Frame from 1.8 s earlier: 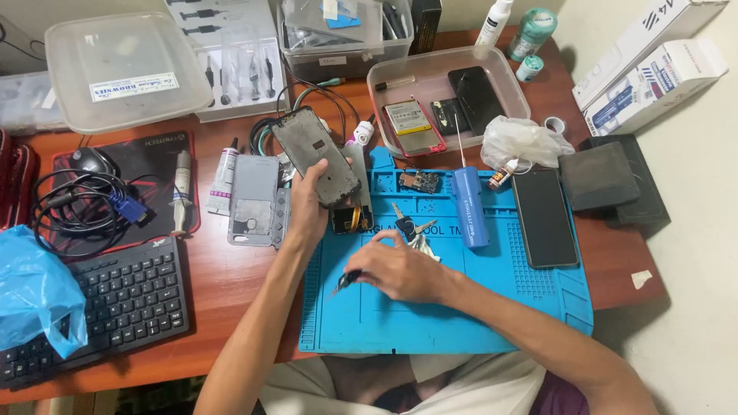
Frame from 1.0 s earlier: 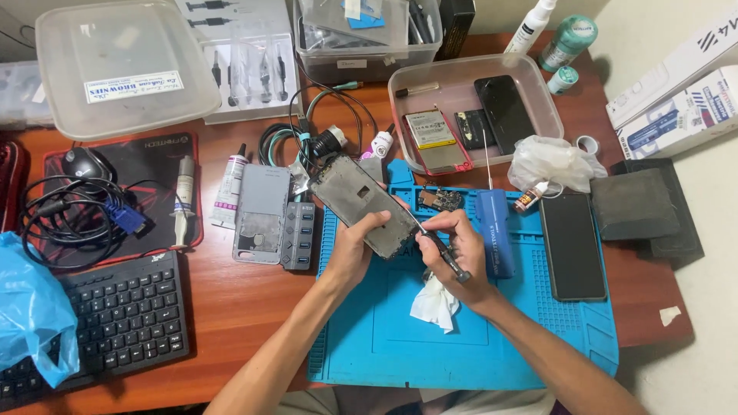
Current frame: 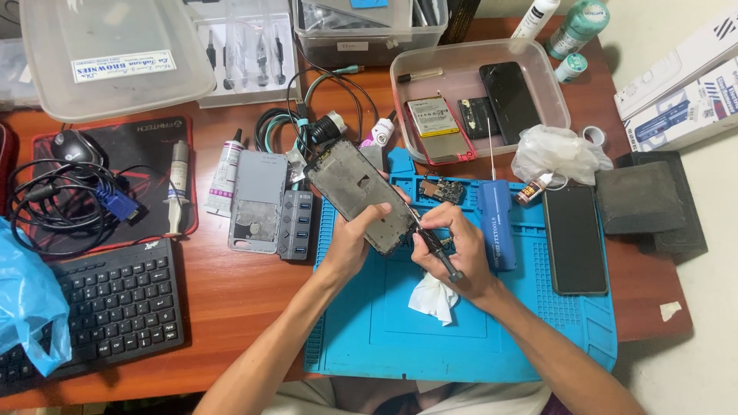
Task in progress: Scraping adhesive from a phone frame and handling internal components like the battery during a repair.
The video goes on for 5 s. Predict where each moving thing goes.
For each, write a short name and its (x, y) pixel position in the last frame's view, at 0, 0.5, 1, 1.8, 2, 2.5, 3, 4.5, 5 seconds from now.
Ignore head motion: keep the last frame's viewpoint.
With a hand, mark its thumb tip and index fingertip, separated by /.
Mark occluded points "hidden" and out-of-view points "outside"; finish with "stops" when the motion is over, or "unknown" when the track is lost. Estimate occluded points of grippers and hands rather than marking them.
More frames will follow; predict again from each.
left hand: (389, 203)/(389, 176) (388, 200)/(385, 183) (390, 202)/(387, 186) (393, 201)/(391, 181) (391, 203)/(387, 182) (389, 205)/(391, 186) stops

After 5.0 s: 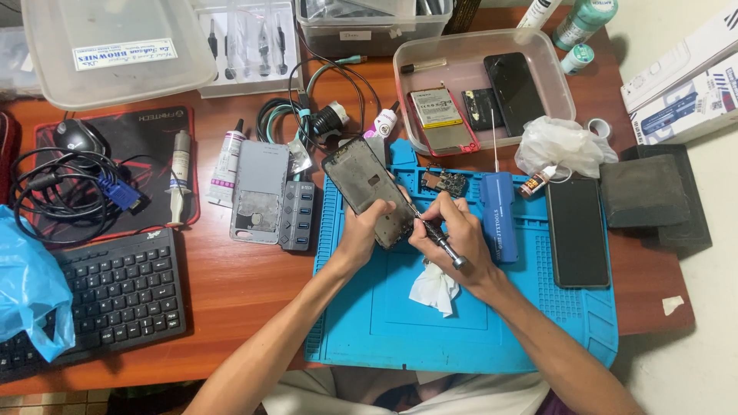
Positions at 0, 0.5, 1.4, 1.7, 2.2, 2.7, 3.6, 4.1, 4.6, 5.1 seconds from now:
precision screwdriver: (438, 237) (439, 238) (440, 238) (438, 237) (436, 237) (448, 232) (437, 237) (429, 232) (432, 234) (450, 216)
right hand: (418, 223)/(429, 225) (420, 223)/(428, 226) (420, 222)/(428, 226) (418, 222)/(427, 225) (417, 223)/(424, 225) (424, 213)/(434, 214) (414, 221)/(423, 225) (406, 216)/(417, 218) (409, 219)/(420, 220) (429, 199)/(433, 189)

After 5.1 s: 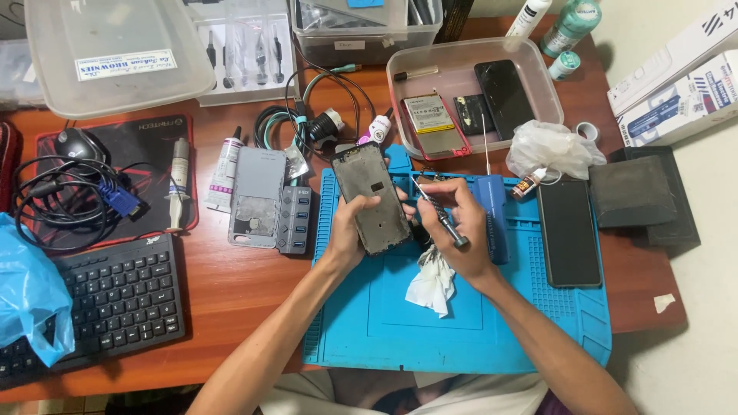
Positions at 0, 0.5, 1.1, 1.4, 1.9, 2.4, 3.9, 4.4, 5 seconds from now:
gray metal phone frame: (371, 197) (363, 196) (368, 199) (370, 200) (375, 205) (374, 205) (370, 206) (378, 214) (384, 217)
precision screwdriver: (442, 216) (416, 239) (415, 235) (414, 236) (416, 228) (416, 231) (420, 231) stops
left hand: (381, 192)/(400, 180) (320, 174)/(387, 161) (325, 182)/(388, 170) (329, 183)/(390, 170) (355, 179)/(389, 159) (361, 176)/(387, 152) (333, 168)/(389, 172) (351, 160)/(368, 146) (334, 177)/(373, 158)
right hand: (421, 200)/(424, 190) (392, 232)/(406, 220) (398, 227)/(408, 221) (396, 227)/(407, 222) (399, 221)/(406, 216) (399, 223)/(409, 219) stops

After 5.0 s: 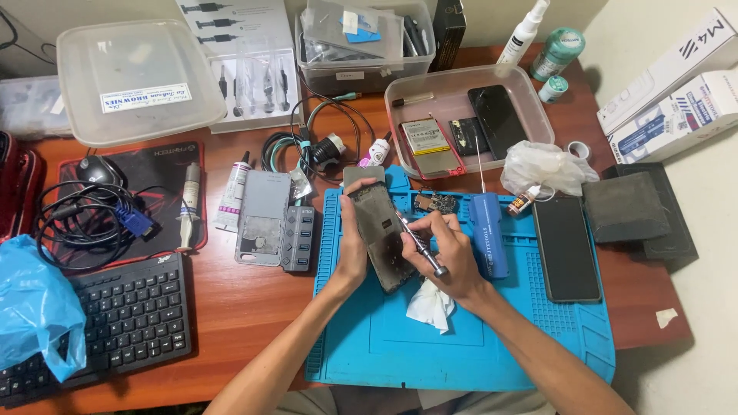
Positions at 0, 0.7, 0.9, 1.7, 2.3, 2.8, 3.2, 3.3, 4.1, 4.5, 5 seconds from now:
gray metal phone frame: (383, 235) (381, 237) (382, 238) (384, 241) (394, 250) (369, 237) (370, 242) (371, 242) (363, 238) (361, 224) (338, 199)
precision screwdriver: (422, 247) (421, 248) (421, 249) (420, 247) (422, 240) (436, 241) (436, 243) (436, 244) (438, 243) (436, 240) (450, 225)
left hand: (335, 197)/(372, 179) (335, 199)/(372, 180) (335, 199)/(372, 180) (344, 201)/(379, 185) (352, 207)/(390, 195) (335, 182)/(389, 179) (340, 186)/(397, 182) (339, 185)/(399, 183) (339, 189)/(395, 181) (330, 182)/(384, 181) (300, 164)/(331, 170)
right hand: (402, 238)/(412, 233) (402, 240)/(410, 233) (402, 240)/(411, 233) (401, 238)/(410, 232) (405, 231)/(414, 224) (419, 226)/(426, 221) (417, 230)/(426, 225) (416, 230)/(426, 225) (421, 228)/(428, 224) (417, 225)/(427, 218) (424, 214)/(416, 216)

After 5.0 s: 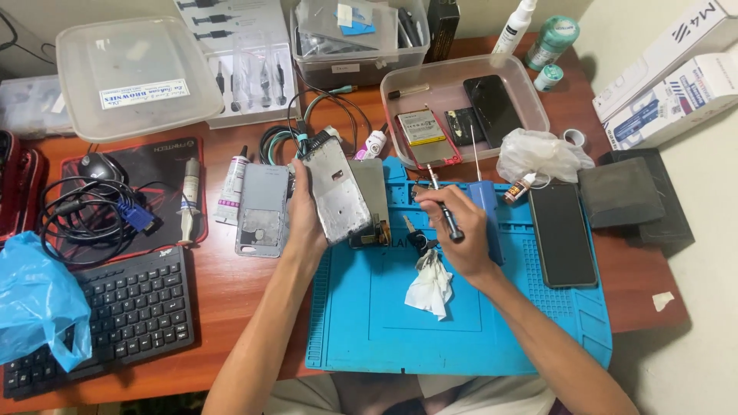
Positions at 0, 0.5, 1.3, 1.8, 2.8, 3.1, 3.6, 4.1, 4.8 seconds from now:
gray metal phone frame: (336, 188) (345, 197) (351, 204) (355, 204) (373, 228) stops
precision screwdriver: (446, 211) (449, 213) (414, 210) (411, 212) (431, 208) (426, 214) (419, 220) (420, 222) (443, 214)
phone display panel with flex cable: (370, 196) (370, 196) (370, 196) (379, 214) (403, 230) stops
pink and white glue tube: (372, 145) (372, 145) (372, 145) (372, 145) (372, 145) (372, 145) (372, 145) (372, 145) (358, 130)
left hand: (297, 154)/(328, 161) (335, 195)/(334, 170) (348, 198)/(335, 171) (360, 193)/(336, 162) (364, 196)/(353, 179) (364, 197)/(355, 173) (368, 186)/(369, 173) (343, 166)/(342, 160) (364, 132)/(347, 114)
right hand: (420, 200)/(413, 203) (417, 201)/(418, 204) (394, 213)/(397, 200) (389, 217)/(394, 205) (416, 198)/(410, 202) (402, 210)/(407, 209) (394, 219)/(400, 216) (397, 218)/(401, 215) (423, 200)/(416, 207)

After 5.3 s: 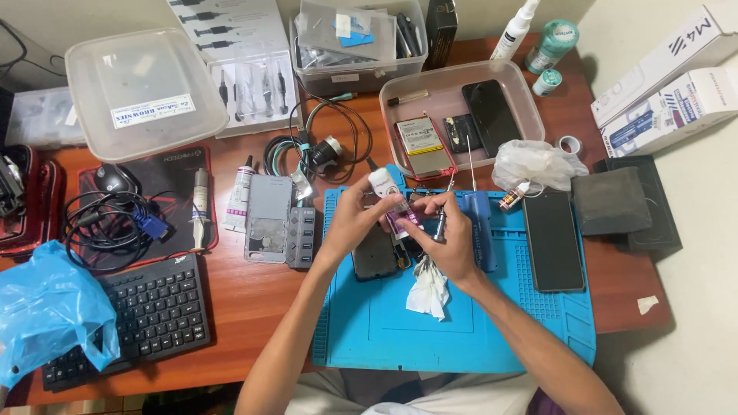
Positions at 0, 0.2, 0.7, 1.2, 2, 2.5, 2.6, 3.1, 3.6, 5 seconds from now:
gray metal phone frame: (374, 248) (374, 248) (374, 248) (374, 248) (374, 248) (374, 248) (374, 248) (374, 248) (365, 268) hidden
precision screwdriver: (443, 218) (436, 217) (433, 208) (430, 219) (447, 111) (450, 108) (453, 109) (400, 201) (401, 207) (276, 213)
pink and white glue tube: (392, 202) (394, 204) (341, 172) (365, 144) (354, 155) stops
phone battery with red frame: (424, 146) (424, 146) (424, 146) (424, 146) (411, 134) (409, 129) (411, 125) (366, 217) (363, 224) (259, 213)
left hand: (404, 199)/(395, 187) (402, 201)/(390, 180) (347, 165)/(338, 149) (362, 151)/(361, 138) (335, 187)/(341, 180) (329, 185)/(332, 183) (331, 186)/(333, 183) (309, 201)/(313, 194) (348, 247)/(342, 216) (248, 228)/(240, 192)
right hand: (400, 220)/(430, 214) (402, 217)/(423, 216) (404, 205)/(421, 210) (406, 211)/(420, 219) (397, 150)/(429, 119) (393, 148)/(435, 105) (394, 147)/(433, 119) (356, 240)/(378, 218) (364, 236)/(379, 224) (261, 217)/(271, 205)

